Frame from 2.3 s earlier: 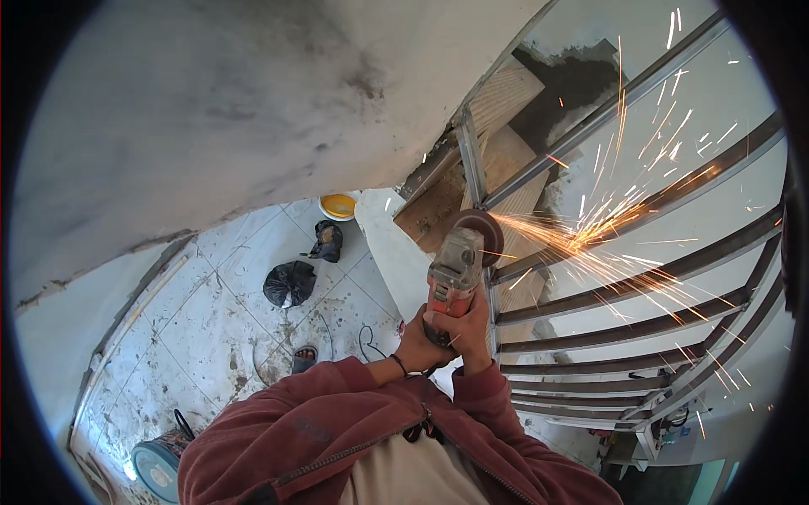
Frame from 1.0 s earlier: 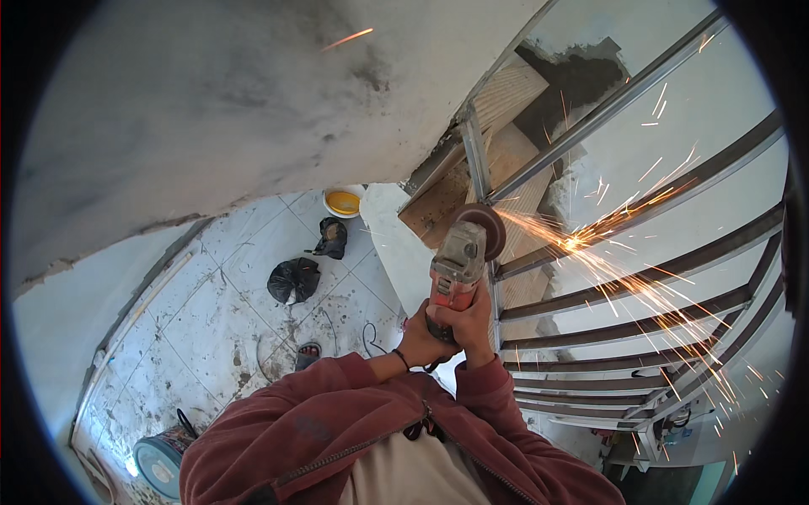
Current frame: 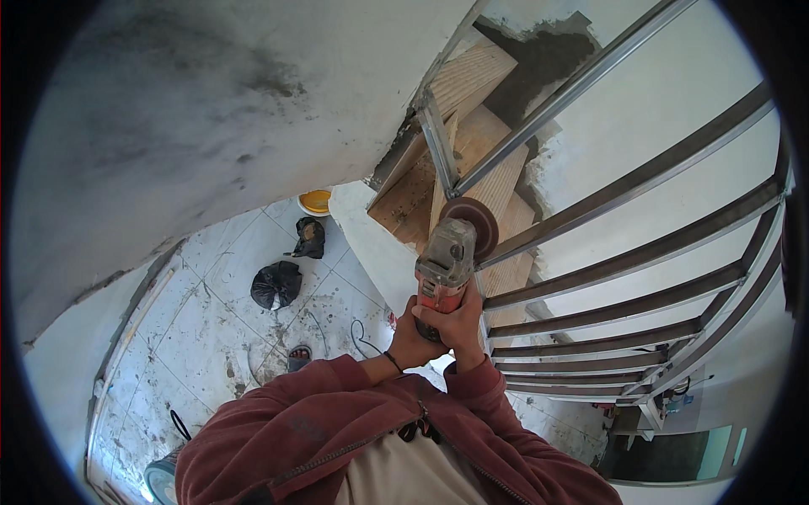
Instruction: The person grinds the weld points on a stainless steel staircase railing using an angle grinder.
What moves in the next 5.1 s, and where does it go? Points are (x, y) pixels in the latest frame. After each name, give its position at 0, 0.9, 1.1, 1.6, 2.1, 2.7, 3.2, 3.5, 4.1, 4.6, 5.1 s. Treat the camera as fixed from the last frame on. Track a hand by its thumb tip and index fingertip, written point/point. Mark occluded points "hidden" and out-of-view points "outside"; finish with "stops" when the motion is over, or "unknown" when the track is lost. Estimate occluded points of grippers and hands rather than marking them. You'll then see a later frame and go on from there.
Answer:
right hand: (417, 307)/(449, 268) (415, 308)/(442, 267) (415, 307)/(444, 267) (415, 308)/(443, 266) (417, 307)/(444, 265) (414, 304)/(440, 264) (413, 307)/(438, 264) (413, 307)/(437, 264) (414, 317)/(440, 275) (414, 321)/(443, 286) (409, 308)/(441, 277)

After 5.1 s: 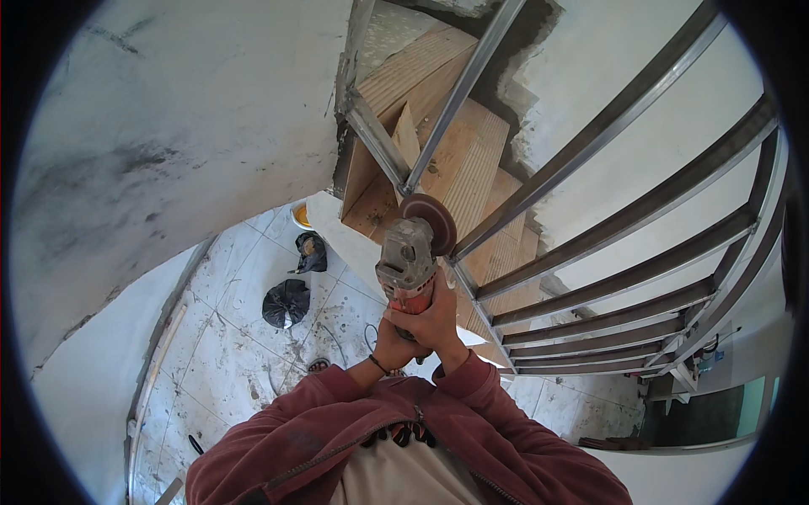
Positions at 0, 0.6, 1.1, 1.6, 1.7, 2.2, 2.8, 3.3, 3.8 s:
red and grey angle grinder: (410, 260) (407, 258) (407, 259) (410, 259) (407, 257) (410, 257) (409, 256) (408, 257) (424, 270)

